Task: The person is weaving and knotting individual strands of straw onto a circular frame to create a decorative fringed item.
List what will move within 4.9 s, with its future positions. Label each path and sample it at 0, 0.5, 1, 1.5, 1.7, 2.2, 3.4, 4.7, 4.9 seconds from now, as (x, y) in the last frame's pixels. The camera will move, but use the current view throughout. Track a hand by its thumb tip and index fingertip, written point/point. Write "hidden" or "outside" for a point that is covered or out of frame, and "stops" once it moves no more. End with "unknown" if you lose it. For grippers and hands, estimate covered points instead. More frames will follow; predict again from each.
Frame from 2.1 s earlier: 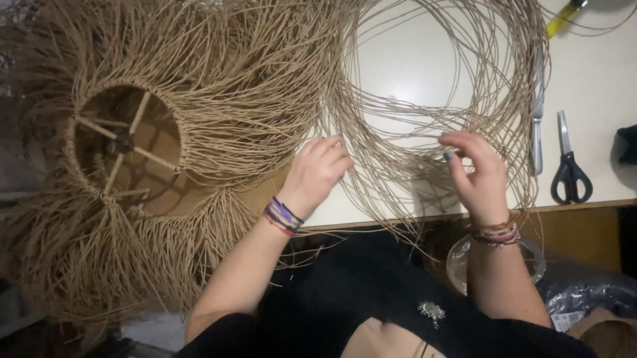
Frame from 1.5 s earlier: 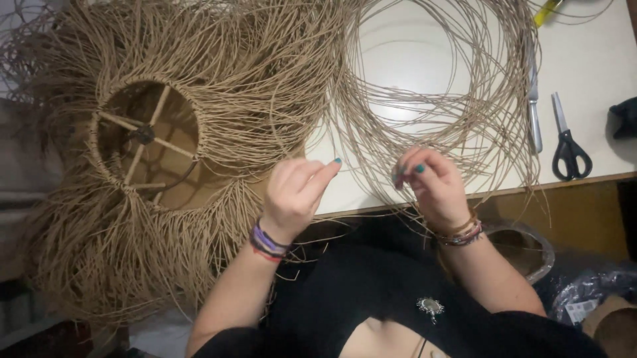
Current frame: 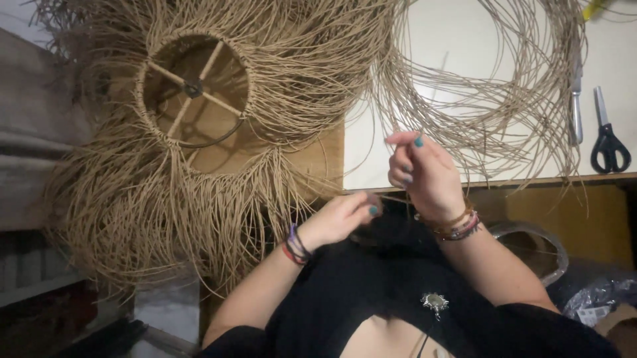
tan straw strand: (406, 199) (298, 176) (336, 145) (321, 200) (329, 188) (298, 200) (255, 226) (241, 225) (241, 219)
left hand: (373, 207)/(378, 205) (180, 114)/(186, 126) (229, 169)/(239, 167) (289, 187)/(300, 192) (320, 198)/(334, 207) (277, 180)/(311, 171) (166, 207)/(151, 182) (177, 246)/(190, 241) (179, 247)/(189, 243)
right hand: (417, 140)/(390, 137) (387, 209)/(383, 223) (381, 180)/(368, 178) (344, 157)/(320, 151) (312, 168)/(300, 192) (308, 213)/(298, 231) (303, 195)/(310, 202) (298, 206)/(310, 216) (299, 197)/(307, 206)

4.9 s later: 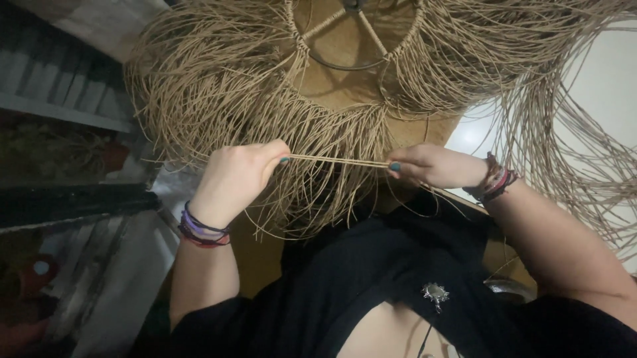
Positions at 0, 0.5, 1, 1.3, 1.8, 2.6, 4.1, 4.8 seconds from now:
tan straw strand: (338, 160) (374, 195) (361, 67) (372, 79) (383, 66) (359, 115) (360, 74) (363, 154)
left hand: (281, 157)/(287, 158) (310, 145)/(334, 124) (338, 77)/(340, 71) (359, 133)/(373, 123) (384, 54)/(384, 61) (308, 121)/(313, 118) (314, 3)/(322, 36) (360, 75)/(372, 74)
right hand: (395, 168)/(395, 179) (425, 153)/(410, 158) (364, 67)/(368, 34) (380, 108)/(366, 99) (395, 94)/(388, 81) (379, 100)/(368, 111) (373, 117)/(367, 116) (378, 127)/(382, 128)

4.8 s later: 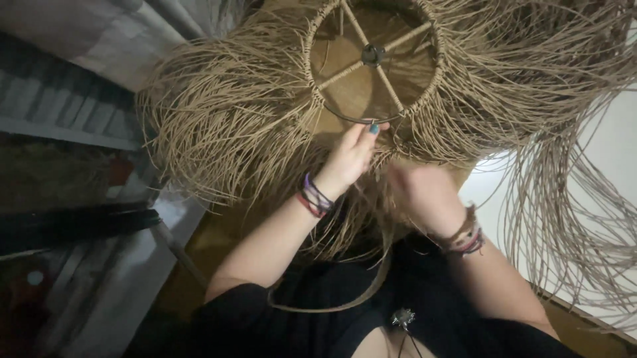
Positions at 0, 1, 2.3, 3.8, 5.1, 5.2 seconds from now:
tan straw strand: (372, 204) (318, 150) hidden hidden hidden hidden
tan straw strand: hidden hidden (540, 201) (473, 233) (401, 231) (401, 225)
left hand: (373, 128)/(386, 126) (262, 190)/(263, 178) (553, 182)/(550, 186) (472, 206)/(510, 210) (384, 169)/(409, 168) (386, 171)/(413, 167)
right hand: (389, 178)/(393, 178) (383, 142)/(375, 116) (534, 226)/(550, 203) (483, 241)/(469, 229) (434, 221)/(423, 216) (420, 220)/(412, 216)

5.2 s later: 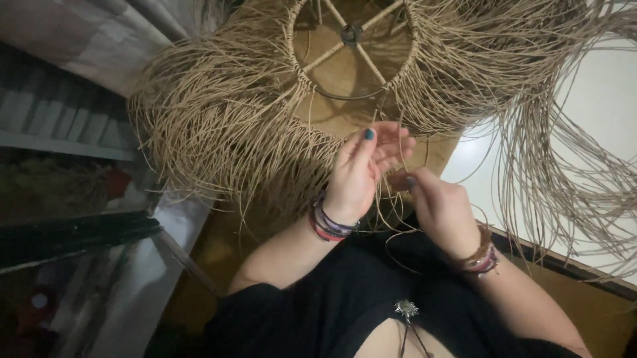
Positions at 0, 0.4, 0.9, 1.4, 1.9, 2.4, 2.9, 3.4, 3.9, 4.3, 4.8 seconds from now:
tan straw strand: (390, 184) (393, 171) (397, 151) (376, 185) (374, 166) (347, 165) (351, 88) (377, 105) (382, 93) (375, 114) (367, 116)
left hand: (369, 131)/(393, 123) (389, 141)/(412, 138) (333, 76)/(342, 77) (361, 153)/(335, 99) (326, 164)/(329, 164) (288, 165)/(291, 167) (356, 124)/(359, 89) (355, 145)/(366, 143) (381, 85)/(377, 90) (367, 123)/(368, 98) (370, 152)/(376, 116)
right hand: (408, 179)/(400, 177) (402, 185)/(398, 184) (419, 172)/(413, 173) (414, 188)/(412, 183) (430, 171)/(429, 181) (411, 173)/(405, 178) (388, 82)/(377, 81) (392, 121)/(375, 120) (388, 117)/(381, 104) (386, 126)/(376, 130) (376, 127)/(367, 137)

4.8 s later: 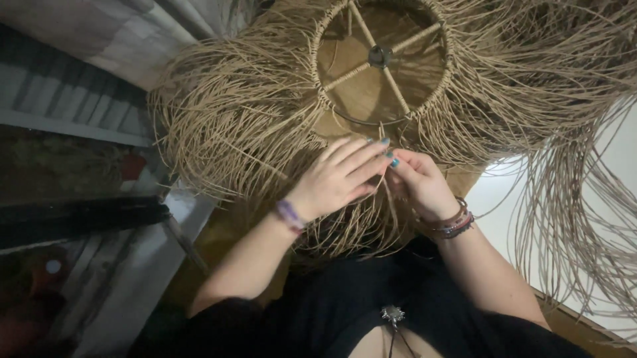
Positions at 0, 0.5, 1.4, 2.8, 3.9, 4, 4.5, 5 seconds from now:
tan straw strand: (383, 149) (385, 148) (374, 126) (374, 127) (372, 122) (364, 120) (337, 128) hidden
left hand: (380, 191)/(392, 156) (376, 110)/(372, 145) (337, 47)/(350, 82) (373, 130)/(378, 144) (377, 122)/(375, 122) (351, 119)/(354, 120) (283, 140)/(283, 138) (312, 208)/(327, 193)
right hand: (392, 158)/(381, 167) (396, 155)/(391, 148) (393, 164)/(389, 162) (395, 121)/(378, 117) (394, 124)/(374, 115) (392, 124)/(375, 118) (392, 128)/(377, 120) (352, 182)/(350, 158)

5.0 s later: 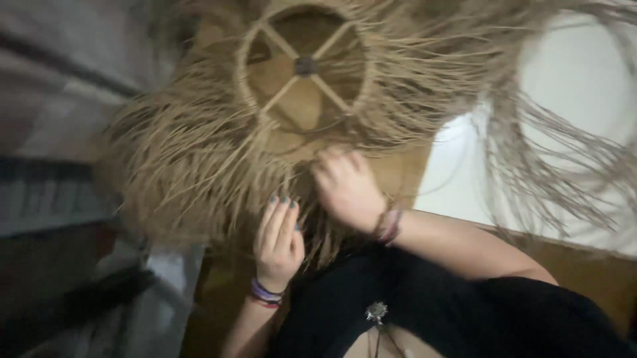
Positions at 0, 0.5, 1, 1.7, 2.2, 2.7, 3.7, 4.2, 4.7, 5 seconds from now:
tan straw strand: hidden hidden hidden (553, 140) (536, 110) (500, 140) (505, 183) (412, 203) (393, 195) (391, 203)
left hand: (288, 225)/(297, 207) (294, 201)/(287, 204) (474, 187)/(475, 180) (538, 64)/(561, 61) (453, 65)/(472, 61) (479, 160)/(497, 144) (477, 225)/(499, 226) (280, 117)/(306, 120) (380, 192)/(404, 177) (394, 187)/(421, 179)
right hand: (321, 187)/(312, 165) (461, 185)/(453, 162) (506, 135)/(514, 122) (575, 171)/(558, 173) (614, 140)/(590, 144) (525, 108)/(508, 127) (560, 94)/(525, 94) (452, 212)/(459, 234) (396, 200)/(399, 202) (392, 203)/(402, 218)

